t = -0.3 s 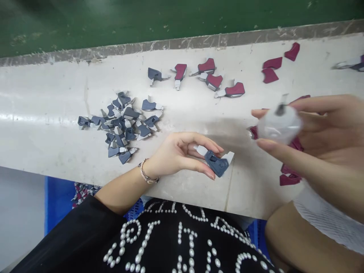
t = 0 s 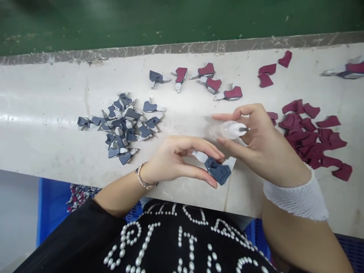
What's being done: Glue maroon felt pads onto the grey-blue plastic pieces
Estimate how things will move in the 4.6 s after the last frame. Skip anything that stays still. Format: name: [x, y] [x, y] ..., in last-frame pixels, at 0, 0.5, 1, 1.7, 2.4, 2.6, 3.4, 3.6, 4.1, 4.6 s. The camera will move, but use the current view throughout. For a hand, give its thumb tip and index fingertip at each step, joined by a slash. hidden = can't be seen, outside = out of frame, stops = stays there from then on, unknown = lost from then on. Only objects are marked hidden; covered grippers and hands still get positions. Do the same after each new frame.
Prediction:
grey-blue plastic piece: [218, 170] [215, 169] [219, 161] [218, 155] [218, 151] [219, 151] [222, 156] [221, 157] [220, 153] [220, 162]
maroon felt pad: [254, 133] [256, 133] [252, 143] [242, 169] [221, 155] [220, 154] [222, 160] [222, 161] [220, 156] [220, 166]
left hand: [217, 195]/[218, 162] [218, 189]/[213, 163] [220, 177]/[214, 156] [222, 171]/[217, 152] [219, 162]/[219, 150] [220, 165]/[221, 151] [224, 170]/[224, 157] [224, 172]/[225, 158] [222, 168]/[219, 154] [222, 177]/[217, 168]
right hand: [216, 136]/[229, 122] [254, 139]/[257, 133] [264, 154]/[255, 153] [241, 165]/[230, 153] [227, 156]/[228, 158] [225, 154]/[231, 158] [226, 151]/[223, 162] [225, 153]/[222, 162] [225, 158]/[214, 151] [232, 166]/[205, 145]

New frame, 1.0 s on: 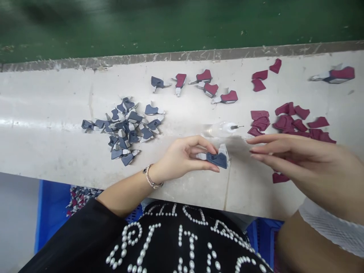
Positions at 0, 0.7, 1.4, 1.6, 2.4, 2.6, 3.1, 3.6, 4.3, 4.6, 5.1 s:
grey-blue plastic piece: [217, 159] [216, 153] [215, 150] [216, 150] [219, 154] [218, 154] [218, 151] [218, 160] [222, 165] [218, 168] [218, 171]
maroon felt pad: [248, 143] [238, 166] [219, 154] [218, 153] [220, 158] [219, 160] [218, 155] [218, 164] [224, 170] [220, 174] [218, 176]
left hand: [219, 175]/[213, 156] [220, 169]/[215, 152] [217, 161]/[217, 149] [218, 163]/[218, 150] [222, 168]/[222, 156] [222, 170]/[223, 157] [220, 166]/[217, 153] [221, 175]/[215, 167] [224, 177]/[222, 168] [225, 178]/[214, 176] [227, 185]/[214, 183]
right hand: [258, 153]/[251, 153] [237, 163]/[227, 152] [224, 154]/[225, 157] [222, 153]/[228, 157] [223, 150]/[221, 161] [222, 152]/[220, 161] [223, 157]/[212, 151] [230, 164]/[204, 145] [236, 171]/[208, 155] [231, 172]/[206, 158] [222, 173]/[211, 161]

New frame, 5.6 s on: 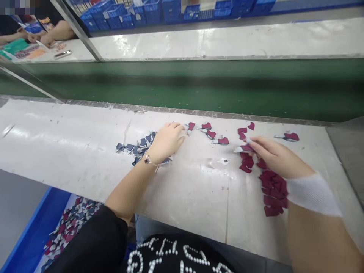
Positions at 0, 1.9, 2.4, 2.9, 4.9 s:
clear glue bottle with needle tip: [219, 162] hidden [252, 190] hidden [252, 192]
grey-blue plastic piece: [245, 148] [223, 140] stops
maroon felt pad: [246, 148] [224, 139] stops
left hand: [183, 137]/[185, 131] [216, 195]/[219, 185] [215, 192]/[219, 183] stops

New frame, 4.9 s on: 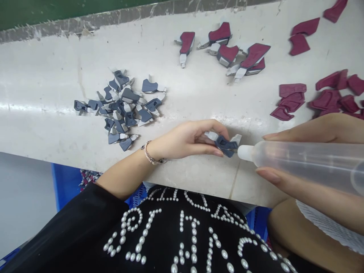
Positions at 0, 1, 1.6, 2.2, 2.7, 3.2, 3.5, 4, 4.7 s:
clear glue bottle with needle tip: [307, 162] [316, 159] [311, 156] [344, 148] outside [236, 117] [222, 115] stops
grey-blue plastic piece: [226, 146] [226, 148] [225, 150] [225, 152] [223, 151] [220, 167] [220, 170] [222, 173] [237, 167]
maroon felt pad: hidden hidden hidden hidden hidden hidden hidden [300, 102] [281, 129]
left hand: [222, 154]/[228, 141] [220, 157]/[228, 143] [221, 159]/[228, 145] [220, 161]/[229, 148] [222, 166]/[225, 147] [224, 187]/[219, 164] [223, 189]/[220, 167] [232, 192]/[222, 169] [246, 187]/[231, 163]
right hand: [258, 167]/[267, 153] [271, 168]/[282, 148] [269, 167]/[277, 144] unknown

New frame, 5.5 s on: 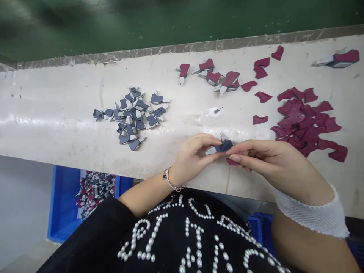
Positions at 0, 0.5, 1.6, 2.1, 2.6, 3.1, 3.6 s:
grey-blue plastic piece: [223, 146] [225, 145] [225, 145] [227, 147] [225, 150] [224, 143] [226, 159]
maroon felt pad: [233, 161] [227, 150] [227, 149] [229, 152] [227, 154] [225, 147] [227, 164]
left hand: [226, 156]/[222, 144] [228, 158]/[225, 146] [230, 159]/[226, 147] [232, 164]/[228, 151] [228, 163]/[228, 152] [227, 159]/[223, 145] [231, 173]/[225, 164]
right hand: [229, 156]/[225, 155] [228, 152]/[235, 153] [230, 144]/[237, 153] [233, 142]/[231, 147] [225, 147]/[228, 154] [229, 152]/[217, 142] [236, 166]/[210, 151]

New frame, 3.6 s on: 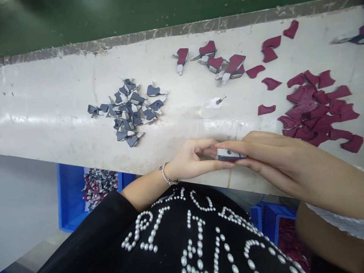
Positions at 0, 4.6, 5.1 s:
grey-blue plastic piece: [229, 155] [199, 51] [199, 51]
maroon felt pad: [230, 160] [200, 49] [200, 49]
right hand: [239, 162]/[211, 146] [269, 42]/[277, 37] [258, 106]/[265, 106]

